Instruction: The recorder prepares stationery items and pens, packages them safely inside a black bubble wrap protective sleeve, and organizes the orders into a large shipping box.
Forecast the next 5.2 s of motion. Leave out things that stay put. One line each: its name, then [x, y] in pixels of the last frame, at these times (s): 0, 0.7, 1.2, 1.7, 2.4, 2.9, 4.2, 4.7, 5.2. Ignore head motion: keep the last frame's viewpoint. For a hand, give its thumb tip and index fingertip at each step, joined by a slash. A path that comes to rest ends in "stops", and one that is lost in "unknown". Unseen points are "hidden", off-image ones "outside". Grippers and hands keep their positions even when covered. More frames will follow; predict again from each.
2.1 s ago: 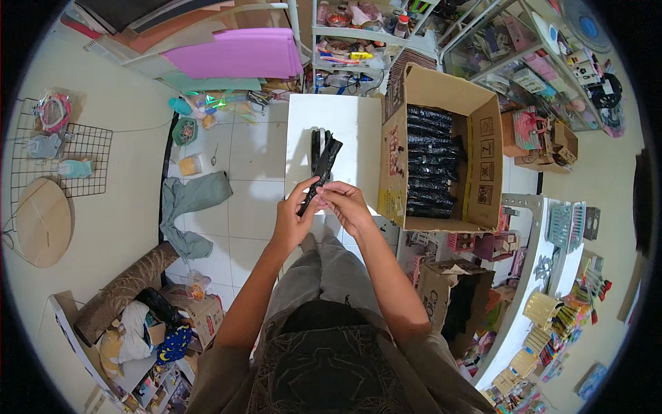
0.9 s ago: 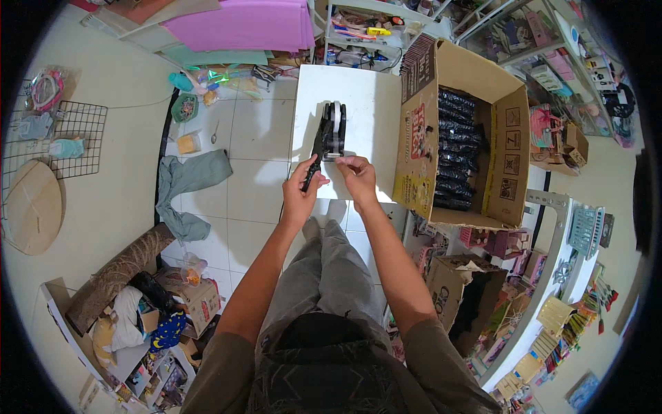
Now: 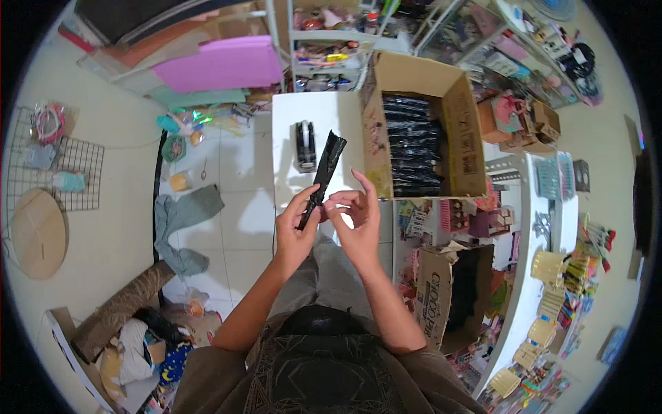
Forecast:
rolled black bubble wrap package: [322, 179] [417, 150] [424, 131] [416, 119] [426, 120] [425, 132] [416, 120] [426, 119] [427, 120]
left hand: [317, 209]/[317, 184] [416, 170]/[419, 142] [415, 150]/[418, 129] [416, 136]/[414, 116] [423, 143]/[420, 119] [417, 150]/[415, 127] [409, 139]/[402, 114] [418, 135]/[405, 113] [418, 135]/[410, 114]
right hand: [328, 202]/[349, 172] [423, 153]/[452, 139] [430, 136]/[455, 121] [441, 133]/[442, 125] [437, 130]/[432, 126] [431, 137]/[435, 135] [431, 135]/[432, 127] [438, 129]/[439, 123] [444, 130]/[445, 125]

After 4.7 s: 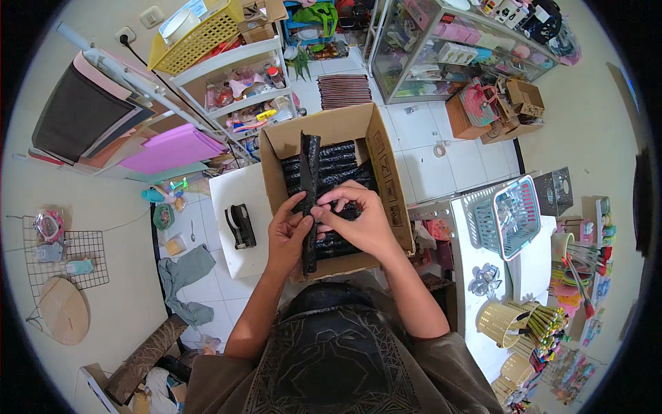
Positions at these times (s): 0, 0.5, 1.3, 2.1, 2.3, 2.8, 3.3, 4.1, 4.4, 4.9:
rolled black bubble wrap package: [310, 200] [313, 198] [321, 198] [323, 194] [326, 195] [337, 183] [326, 182] [330, 184] [330, 184] hidden
left hand: [309, 215]/[300, 189] [314, 212]/[307, 187] [321, 213]/[316, 189] [317, 209]/[316, 185] [317, 207]/[319, 185] [313, 202]/[308, 196] [307, 183]/[300, 191] [299, 172]/[303, 174] [352, 196]/[357, 176] [431, 345]/[451, 336]
right hand: [319, 212]/[320, 203] [326, 210]/[328, 203] [327, 205]/[327, 200] [322, 205]/[327, 191] [324, 197]/[325, 186] [335, 181]/[342, 184] [332, 170]/[337, 177] [344, 167]/[341, 171] [376, 194]/[389, 182] [433, 358]/[454, 356]

